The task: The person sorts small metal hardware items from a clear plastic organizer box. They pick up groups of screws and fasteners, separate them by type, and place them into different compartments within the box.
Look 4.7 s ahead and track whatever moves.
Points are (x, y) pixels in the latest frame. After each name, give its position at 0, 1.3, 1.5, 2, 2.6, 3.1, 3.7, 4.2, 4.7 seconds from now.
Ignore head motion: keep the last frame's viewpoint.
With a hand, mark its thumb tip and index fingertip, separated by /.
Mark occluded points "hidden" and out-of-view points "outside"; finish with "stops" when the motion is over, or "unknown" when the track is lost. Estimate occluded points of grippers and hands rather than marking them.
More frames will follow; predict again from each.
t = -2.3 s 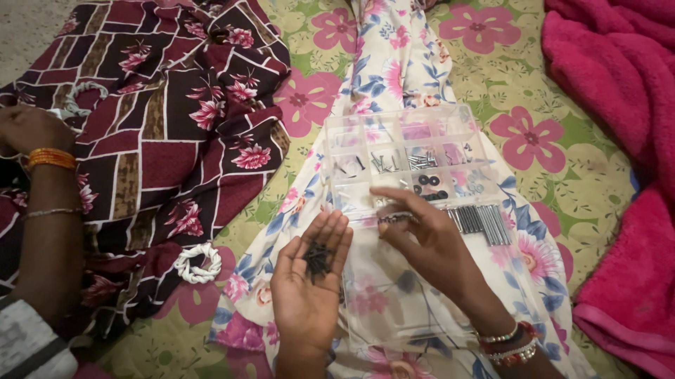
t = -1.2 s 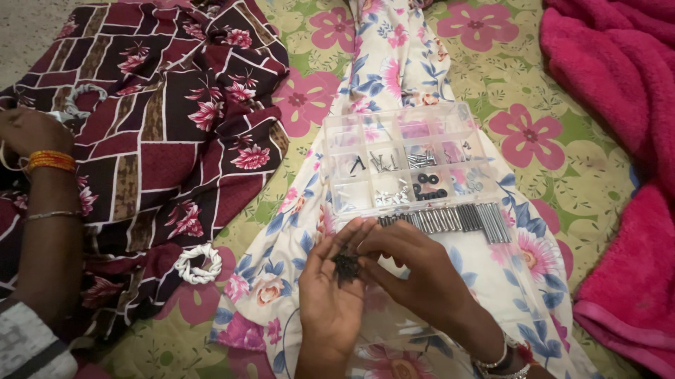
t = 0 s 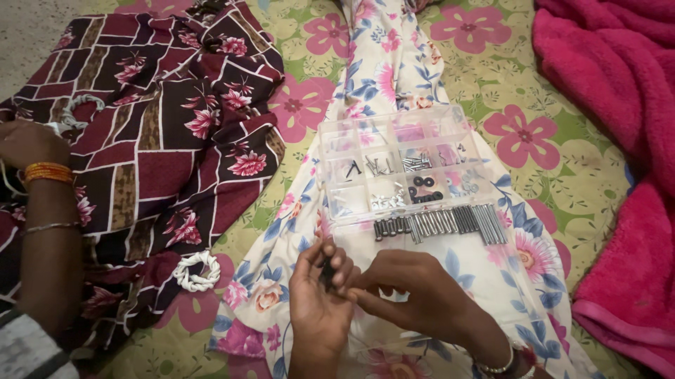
bunch of black screws: (327, 274) (309, 274) stops
bunch of black washers: (424, 189) (417, 189) (416, 190) (421, 191) (415, 194) (423, 184) (416, 195) (476, 181) (420, 196)
left hand: (316, 245)/(326, 256) (300, 238)/(308, 269) (302, 238)/(309, 266) (298, 238)/(306, 265) stops
right hand: (356, 300)/(355, 289) (413, 187)/(427, 184) (414, 187)/(427, 183) (433, 204)/(414, 179) (428, 207)/(407, 182) (415, 200)/(419, 190) (424, 197)/(425, 192) (465, 170)/(467, 168) (434, 205)/(425, 195)

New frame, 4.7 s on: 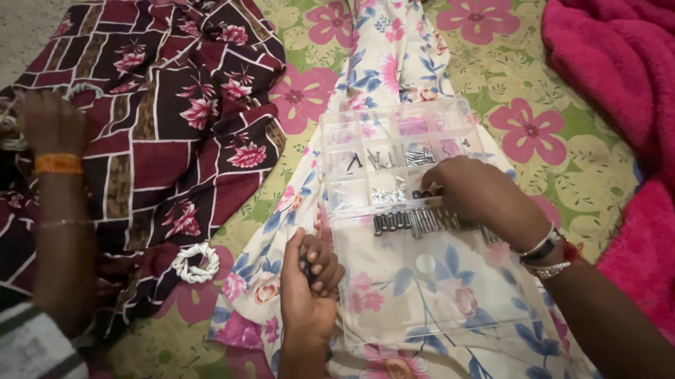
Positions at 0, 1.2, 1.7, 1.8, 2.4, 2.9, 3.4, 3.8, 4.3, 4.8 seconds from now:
bunch of black washers: (424, 193) hidden hidden hidden hidden hidden (439, 190) (473, 183) (473, 183) hidden
right hand: (438, 201)/(429, 191) (424, 202)/(426, 199) (418, 193)/(431, 194) (417, 193)/(430, 195) (424, 197)/(435, 200) (423, 198)/(433, 200) (442, 206)/(425, 200) (458, 181)/(440, 176) (400, 207)/(370, 191) (375, 207)/(384, 202)

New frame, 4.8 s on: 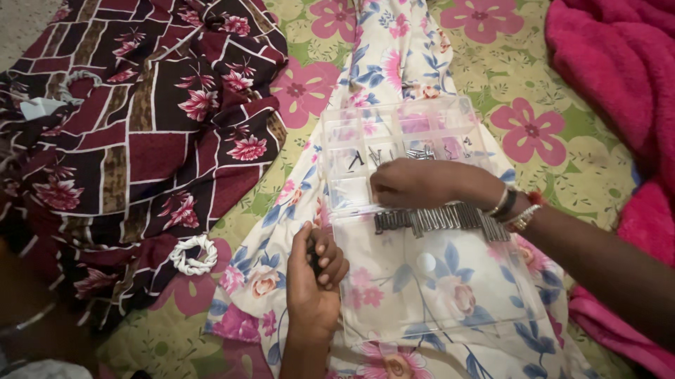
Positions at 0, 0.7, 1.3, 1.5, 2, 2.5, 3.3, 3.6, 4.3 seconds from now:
bunch of white screws: (380, 196) (380, 197) (416, 168) (386, 195) hidden hidden (423, 186) (433, 179) (433, 179)
right hand: (378, 202)/(387, 197) (383, 199)/(379, 197) (430, 173)/(411, 170) (403, 189)/(378, 191) (414, 204)/(380, 200) (410, 198)/(405, 195) (446, 174)/(411, 186) (429, 192)/(406, 195) (428, 207)/(395, 201)

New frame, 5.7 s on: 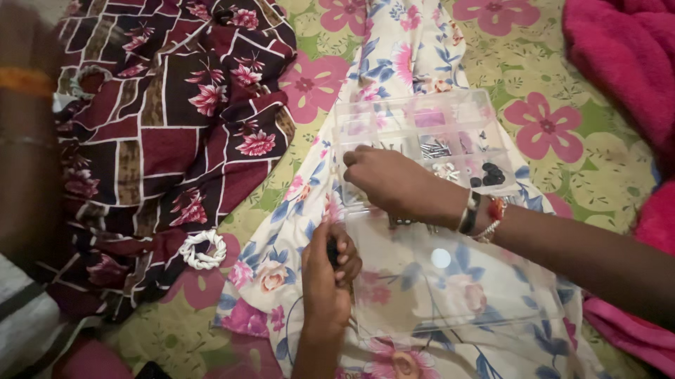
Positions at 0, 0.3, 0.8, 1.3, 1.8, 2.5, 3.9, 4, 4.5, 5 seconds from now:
bunch of tiny silver screws: (474, 142) (474, 142) (474, 142) (474, 142) (474, 142) (474, 142) (471, 156) (473, 157) (479, 158) (478, 153)
right hand: (366, 191)/(359, 184) (373, 207)/(364, 195) (368, 208)/(353, 204) (354, 202)/(366, 200) (392, 185)/(387, 178) (486, 144)/(470, 137) (473, 158)/(466, 160) (472, 161)/(466, 164) (482, 167)/(475, 158) (485, 158)/(476, 149)

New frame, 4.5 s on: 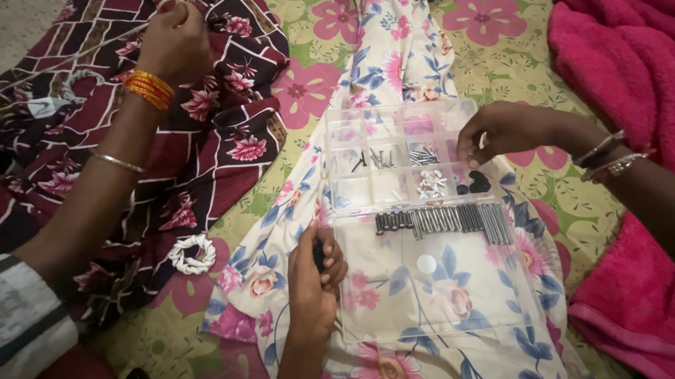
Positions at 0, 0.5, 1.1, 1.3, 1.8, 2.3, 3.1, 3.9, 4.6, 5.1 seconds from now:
bunch of tiny silver screws: (466, 160) (465, 156) (457, 144) (461, 139) (349, 187) (340, 194) stops
right hand: (470, 170)/(463, 161) (472, 161)/(463, 152) (468, 145)/(456, 138) (464, 137)/(457, 130) (354, 187)/(341, 180) (470, 145)/(450, 139) (474, 148)/(448, 151) (467, 165)/(445, 153) (466, 166)/(452, 160) (463, 162)/(458, 160)

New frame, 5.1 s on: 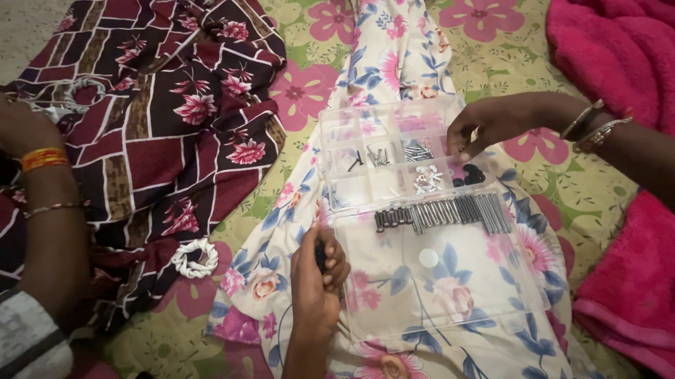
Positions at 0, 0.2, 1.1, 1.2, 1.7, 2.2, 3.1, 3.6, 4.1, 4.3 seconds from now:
right hand: (463, 162)/(458, 159) (453, 161)/(454, 162) (453, 141)/(444, 138) (459, 141)/(448, 136) (465, 121)/(449, 115) (379, 169)/(361, 160) (483, 150)/(451, 151) (473, 161)/(449, 157) (473, 160)/(455, 154) (476, 163)/(456, 156)

